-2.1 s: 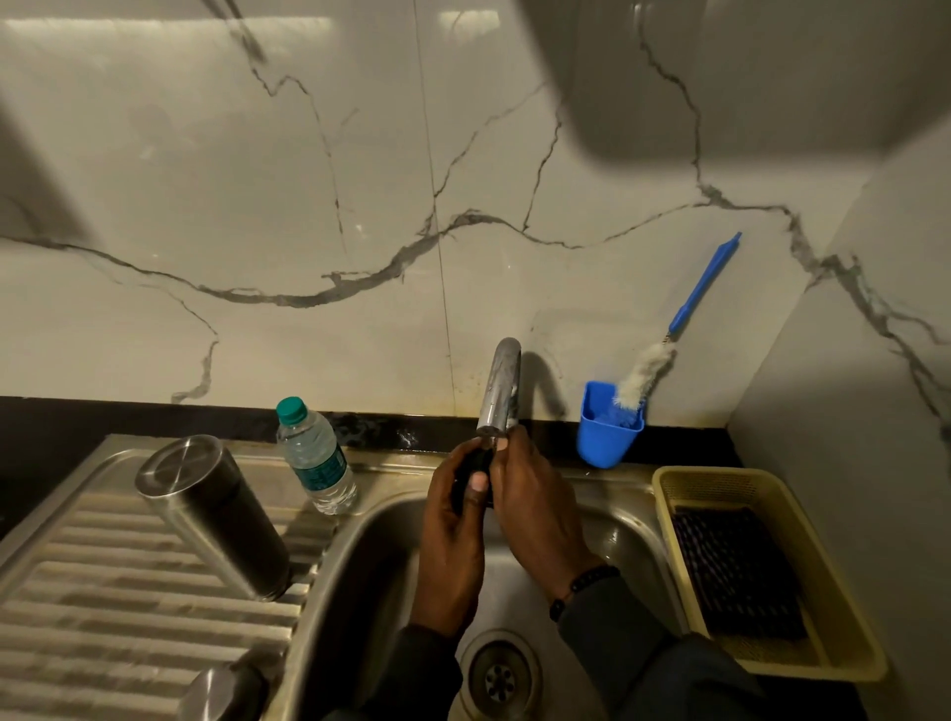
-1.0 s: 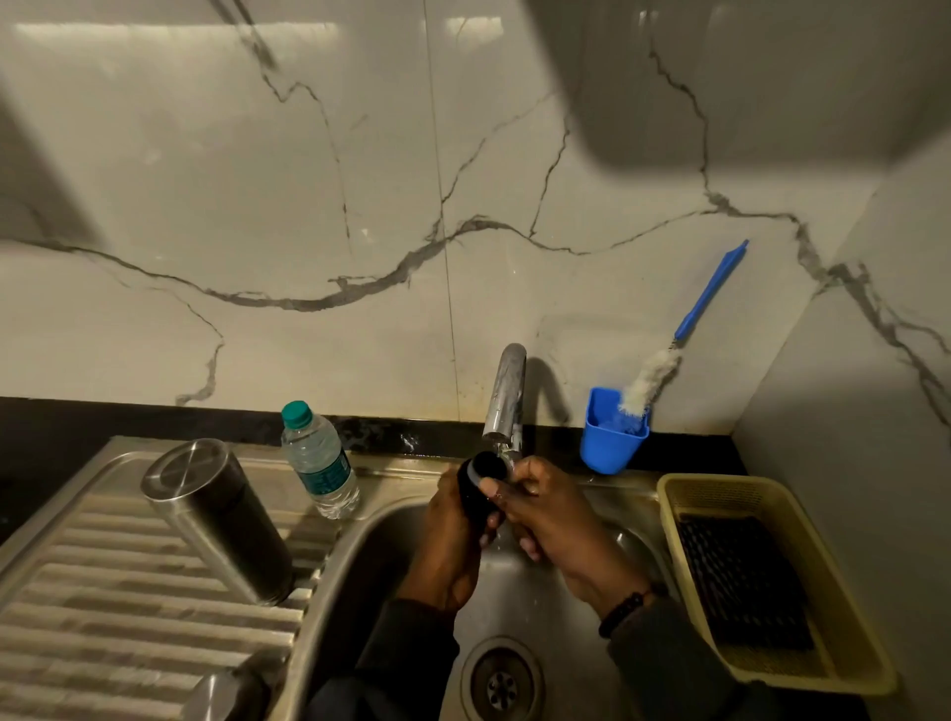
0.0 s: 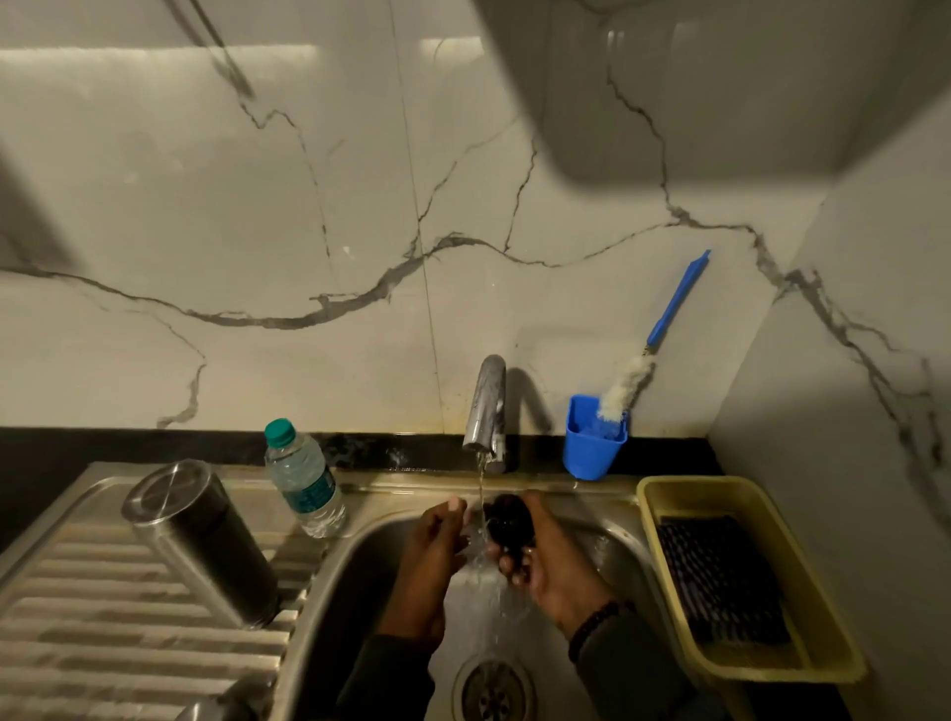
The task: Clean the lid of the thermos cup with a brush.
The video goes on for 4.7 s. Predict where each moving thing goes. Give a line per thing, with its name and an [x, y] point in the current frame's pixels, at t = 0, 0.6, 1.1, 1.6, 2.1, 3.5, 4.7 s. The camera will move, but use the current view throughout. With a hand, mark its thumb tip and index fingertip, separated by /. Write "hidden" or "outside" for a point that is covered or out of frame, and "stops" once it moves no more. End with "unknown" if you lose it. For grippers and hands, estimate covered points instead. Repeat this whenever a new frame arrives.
black thermos stopper: [510, 522] [472, 520] [476, 511] [476, 512] [508, 537] [445, 518] outside
left hand: [465, 504]/[480, 505] [500, 540]/[478, 495] [503, 528]/[478, 494] [510, 530]/[485, 489] [529, 578]/[503, 528] [423, 573]/[428, 519] outside
right hand: [504, 497]/[481, 522] [523, 499]/[520, 504] [499, 481]/[482, 449] [504, 467]/[493, 471] [487, 541]/[493, 524] [435, 570]/[444, 502] outside

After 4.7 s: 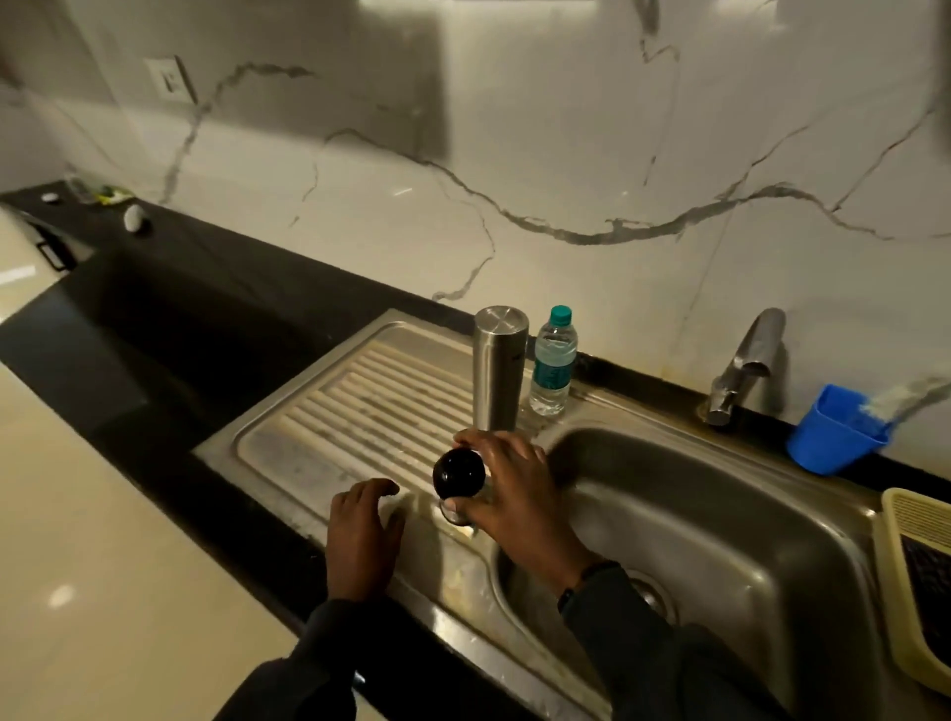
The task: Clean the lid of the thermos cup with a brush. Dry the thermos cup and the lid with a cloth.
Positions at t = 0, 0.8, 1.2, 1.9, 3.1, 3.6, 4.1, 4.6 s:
black thermos stopper: [458, 473] [416, 536] stops
purple checkered cloth: [932, 595] [932, 595] [932, 595] [932, 595] [927, 594] outside [919, 530] [707, 447]
left hand: [398, 527]/[392, 504] [369, 548]/[364, 521] [356, 527]/[355, 510] [595, 546]/[586, 512] [924, 617]/[931, 578] [925, 612]/[928, 566] [922, 516]/[899, 493] [603, 382]/[577, 382]
right hand: [443, 505]/[454, 439] [407, 563]/[402, 491] [417, 529]/[412, 469] [600, 561]/[619, 503] outside outside outside/[942, 495] [768, 432]/[714, 417]

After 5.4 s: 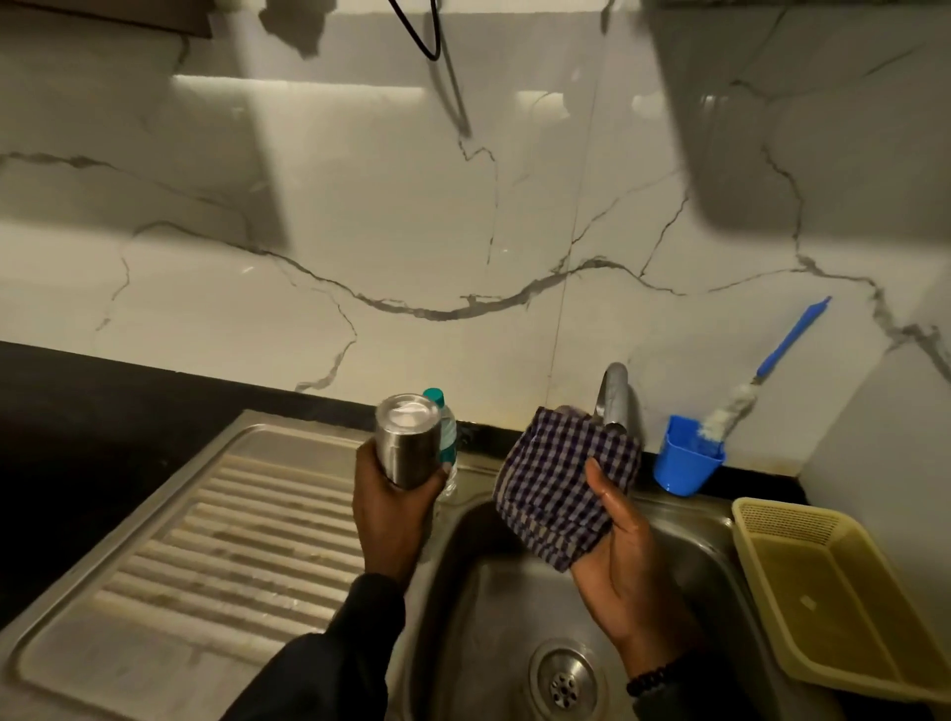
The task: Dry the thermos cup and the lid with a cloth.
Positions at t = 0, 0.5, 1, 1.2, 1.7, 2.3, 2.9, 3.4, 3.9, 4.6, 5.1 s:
steel thermos bottle: [407, 444] [535, 473] [576, 453] [580, 485] [532, 404] [599, 465] [550, 408] [548, 438] [616, 467] [540, 432] [556, 428]
purple checkered cloth: [562, 485] [588, 407] [661, 415] [694, 403] [592, 487] [613, 378] [614, 458] [602, 439] [629, 361] [630, 468] [730, 448]
left hand: [453, 472]/[401, 442] [585, 508]/[535, 437] [621, 497]/[570, 432] [620, 448]/[565, 409] [513, 377]/[530, 384] [548, 394]/[572, 372] [523, 364]/[546, 370] [508, 355]/[546, 368] [561, 372]/[592, 364] [484, 366]/[516, 368] [467, 373]/[491, 370]
right hand: [589, 467]/[578, 441] [566, 415]/[557, 376] [693, 381]/[622, 368] [737, 381]/[652, 348] [591, 489]/[578, 427] [579, 386]/[617, 296] [603, 454]/[623, 379] [597, 440]/[607, 380] [629, 350]/[637, 295] [635, 449]/[615, 406] [745, 429]/[733, 397]

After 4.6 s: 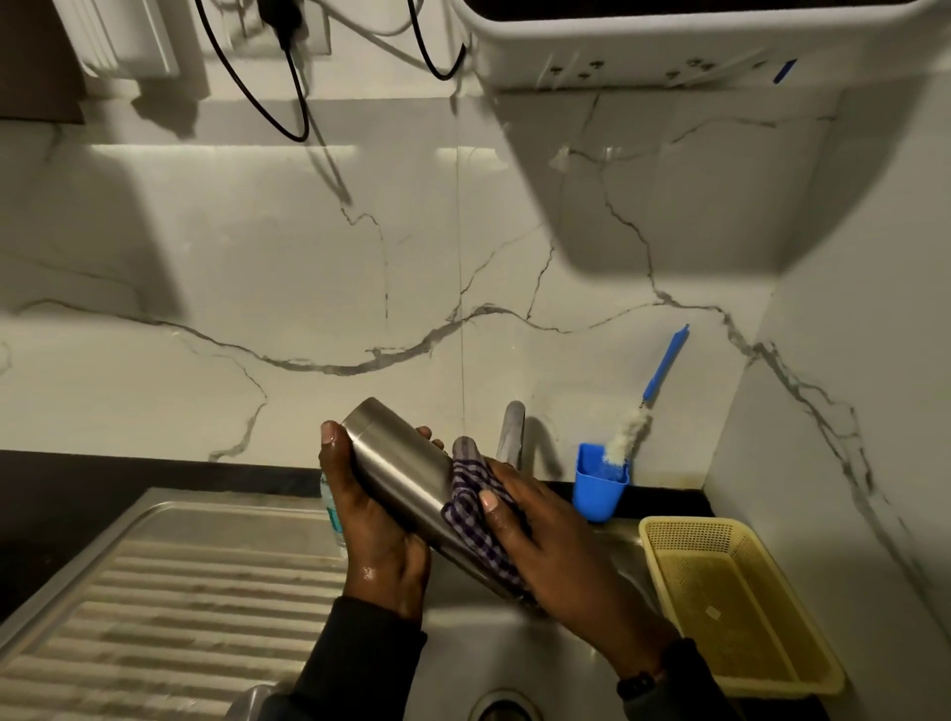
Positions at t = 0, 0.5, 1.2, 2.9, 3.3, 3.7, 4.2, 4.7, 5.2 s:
steel thermos bottle: [416, 483] [434, 476] [548, 511] hidden [438, 473] [397, 494] [327, 517] [254, 515] [261, 540]
purple checkered cloth: [477, 513] [559, 483] [642, 399] [575, 423] [533, 523] [498, 545] [463, 569] [400, 568] [379, 571]
left hand: [340, 428]/[394, 422] [327, 436]/[372, 425] [536, 637]/[536, 500] unknown
right hand: [488, 492]/[479, 450] [576, 463]/[582, 430] [673, 368]/[628, 349] [590, 394]/[571, 429] [524, 486]/[485, 578] unknown

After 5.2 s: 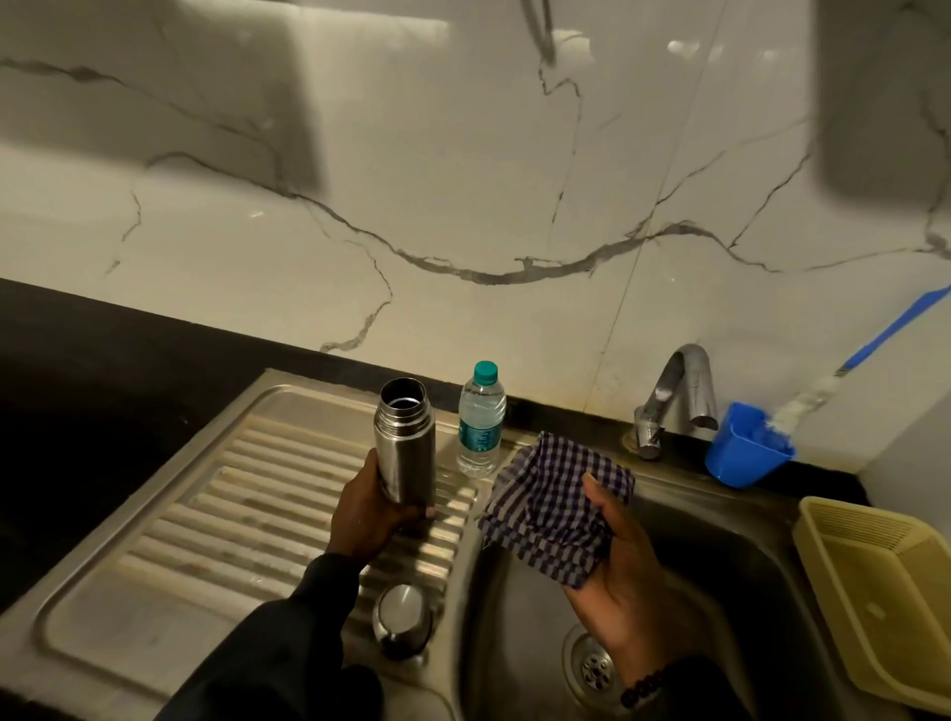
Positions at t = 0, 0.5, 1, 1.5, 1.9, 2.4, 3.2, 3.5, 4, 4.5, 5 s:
steel thermos cup lid: [403, 618] [403, 618] [403, 618] [403, 617] [461, 546] [571, 522] [667, 483] [695, 478] [738, 471] [642, 489] [646, 521]
purple checkered cloth: [554, 507] [549, 511] [543, 526] [544, 550] [603, 537] [712, 508] [790, 486] [711, 502] [740, 539] [710, 574] [781, 500]
left hand: [434, 512]/[399, 458] [430, 512]/[393, 453] [382, 554]/[359, 510] [419, 657]/[407, 570] [474, 576]/[455, 512] [583, 552]/[560, 479] [683, 517]/[673, 465] [665, 489]/[684, 469] [723, 528]/[718, 497] [603, 533]/[633, 525] [628, 536]/[652, 523]
right hand: [577, 483]/[549, 466] [573, 486]/[544, 470] [569, 503]/[539, 486] [573, 526]/[542, 510] [619, 520]/[596, 493] [701, 504]/[699, 494] [828, 467]/[738, 446] [703, 522]/[713, 431] [795, 416]/[670, 428] [697, 478]/[629, 518] [779, 468]/[745, 451]

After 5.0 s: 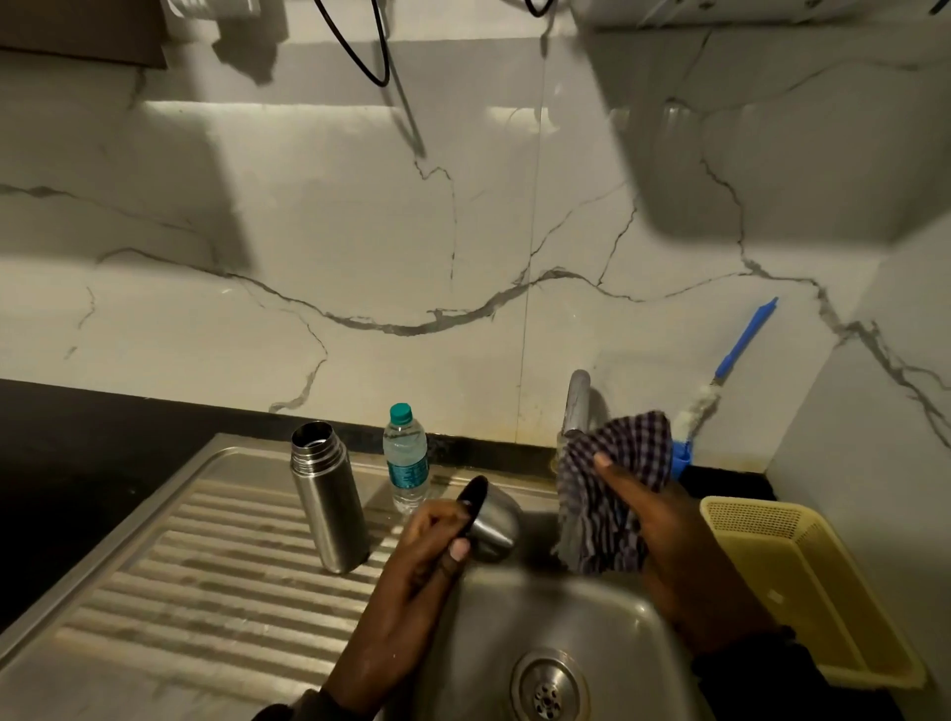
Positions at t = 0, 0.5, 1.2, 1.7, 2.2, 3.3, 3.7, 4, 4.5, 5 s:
steel thermos cup lid: [487, 519] [478, 521] [476, 488] [470, 482] [461, 497] [494, 461] [499, 451] [490, 446] [494, 450] [476, 476]
purple checkered cloth: [611, 491] [586, 510] [551, 530] [583, 459] [505, 495] [544, 469] [557, 513] [555, 469] [542, 511] [565, 519]
left hand: [474, 534]/[492, 519] [492, 535]/[469, 497] [513, 520]/[457, 449] [493, 524]/[456, 443] [513, 530]/[482, 446] [472, 410]/[508, 453] [504, 439]/[510, 410] [454, 408]/[494, 410] [506, 422]/[511, 419] [495, 528]/[476, 417]
right hand: [597, 462]/[591, 454] [574, 496]/[585, 457] [546, 520]/[527, 494] [594, 444]/[588, 390] [519, 479]/[473, 451] [518, 482]/[509, 439] [514, 442]/[508, 438] [520, 450]/[537, 407] [513, 450]/[520, 440] [562, 459]/[537, 458]

